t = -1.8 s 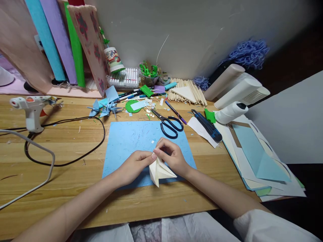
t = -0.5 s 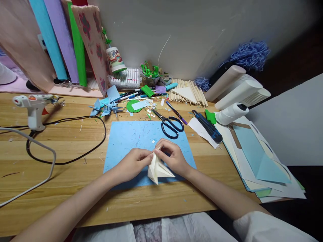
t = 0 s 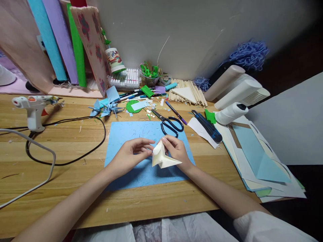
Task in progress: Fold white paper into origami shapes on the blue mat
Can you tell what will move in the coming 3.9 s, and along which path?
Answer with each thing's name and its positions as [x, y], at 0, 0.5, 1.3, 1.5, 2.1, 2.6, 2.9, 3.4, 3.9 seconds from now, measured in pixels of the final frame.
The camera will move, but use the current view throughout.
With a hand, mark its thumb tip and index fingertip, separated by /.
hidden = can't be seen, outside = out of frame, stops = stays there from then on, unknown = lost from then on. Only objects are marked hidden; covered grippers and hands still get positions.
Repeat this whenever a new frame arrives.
folded white origami paper: [162, 157] [163, 157] [158, 157] [156, 153] [155, 155] [155, 159] [154, 160] [154, 163] [147, 168]
left hand: [154, 152]/[157, 145] [155, 155]/[156, 157] [151, 150]/[149, 143] [149, 148]/[148, 142] [152, 148]/[151, 154] [154, 149]/[152, 154] [153, 149]/[151, 155] [154, 150]/[157, 155] [153, 149]/[153, 156]
right hand: [162, 139]/[159, 146] [160, 143]/[157, 151] [164, 139]/[155, 145] [159, 147]/[155, 144] [156, 153]/[156, 144] [156, 155]/[154, 145] [155, 152]/[154, 144] [156, 151]/[158, 150] [158, 154]/[157, 153]

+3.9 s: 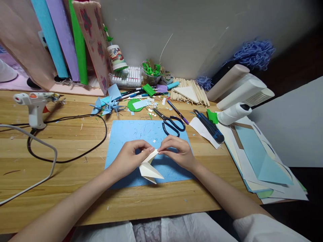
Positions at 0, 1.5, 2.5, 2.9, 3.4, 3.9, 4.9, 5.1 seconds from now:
folded white origami paper: [148, 167] [153, 166] [147, 143] [151, 148] [151, 151] [153, 149] [152, 147] [153, 145]
left hand: [154, 148]/[154, 155] [158, 154]/[156, 159] [142, 136]/[142, 140] [151, 143]/[151, 147] [153, 144]/[154, 148] [154, 146]/[153, 141] [154, 148]/[155, 140] [151, 144]/[147, 136]
right hand: [160, 153]/[158, 152] [158, 154]/[158, 151] [170, 152]/[161, 141] [155, 152]/[156, 145] [155, 148]/[157, 144] [156, 151]/[152, 147] [158, 149]/[159, 149] [158, 148]/[162, 146]

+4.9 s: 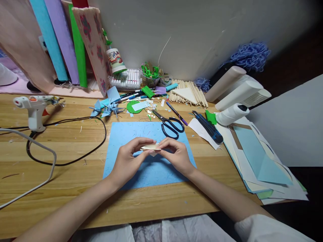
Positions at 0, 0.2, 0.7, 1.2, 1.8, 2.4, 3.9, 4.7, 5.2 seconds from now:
folded white origami paper: [151, 149] [152, 147] [153, 146] [149, 147] [154, 145] [151, 149] [151, 149] [155, 153] [149, 155]
left hand: [154, 150]/[154, 142] [150, 146]/[147, 138] [147, 141]/[151, 139] [148, 145]/[151, 140] [154, 152]/[155, 140] [154, 150]/[153, 153] [155, 154]/[152, 157] [154, 150]/[155, 161] [151, 145]/[145, 158]
right hand: [157, 150]/[158, 150] [158, 150]/[161, 148] [157, 149]/[159, 142] [160, 146]/[156, 144] [155, 150]/[147, 144] [155, 150]/[155, 146] [153, 156]/[155, 158] [160, 151]/[157, 158] [151, 163]/[146, 165]

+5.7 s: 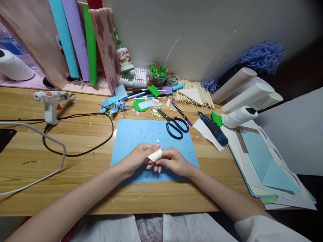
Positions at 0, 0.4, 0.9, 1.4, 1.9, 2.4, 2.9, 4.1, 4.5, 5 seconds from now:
folded white origami paper: [155, 155] [156, 147] [154, 146] [155, 149] [154, 147] [150, 143] [149, 135] [149, 133] [148, 136] [147, 140]
left hand: [161, 144]/[158, 162] [159, 147]/[150, 150] [155, 140]/[148, 150] [155, 142]/[150, 151] [154, 140]/[151, 150] [151, 134]/[150, 134] [152, 143]/[150, 132] [151, 140]/[149, 131] [148, 134]/[146, 133] [150, 135]/[143, 130]
right hand: [155, 162]/[148, 162] [155, 157]/[154, 158] [156, 160]/[149, 154] [157, 163]/[149, 154] [156, 161]/[149, 153] [152, 155]/[144, 149] [151, 147]/[145, 141] [152, 143]/[146, 139] [150, 142]/[145, 145] [152, 139]/[148, 144]

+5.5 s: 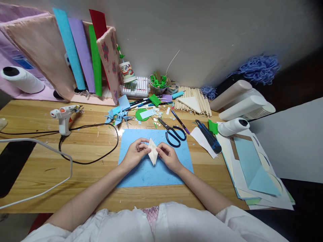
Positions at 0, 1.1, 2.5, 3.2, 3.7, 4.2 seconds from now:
folded white origami paper: [153, 152] [149, 151] [153, 149] [156, 144] [153, 145] [154, 153]
left hand: [152, 149]/[150, 142] [151, 148]/[156, 144] [158, 158]/[160, 155] [151, 145]/[152, 145] [148, 144]/[144, 148] [149, 146]/[149, 146]
right hand: [156, 148]/[157, 154] [151, 163]/[150, 156] [158, 148]/[157, 148] [160, 147]/[164, 143] [163, 145]/[157, 140] [156, 151]/[154, 151]

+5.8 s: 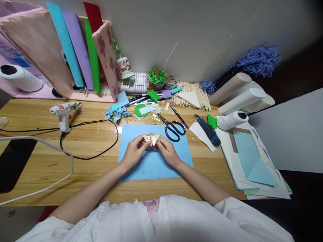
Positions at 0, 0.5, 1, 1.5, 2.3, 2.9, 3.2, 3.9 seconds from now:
folded white origami paper: [152, 140] [151, 140] [153, 142] [152, 143] [154, 146] [155, 146] [154, 147] [155, 149]
left hand: [150, 142]/[152, 138] [148, 140]/[150, 144] [150, 145]/[155, 144] [150, 146]/[152, 150] [150, 149]/[155, 152] stops
right hand: [157, 142]/[150, 139] [158, 143]/[155, 142] [155, 145]/[155, 145] stops

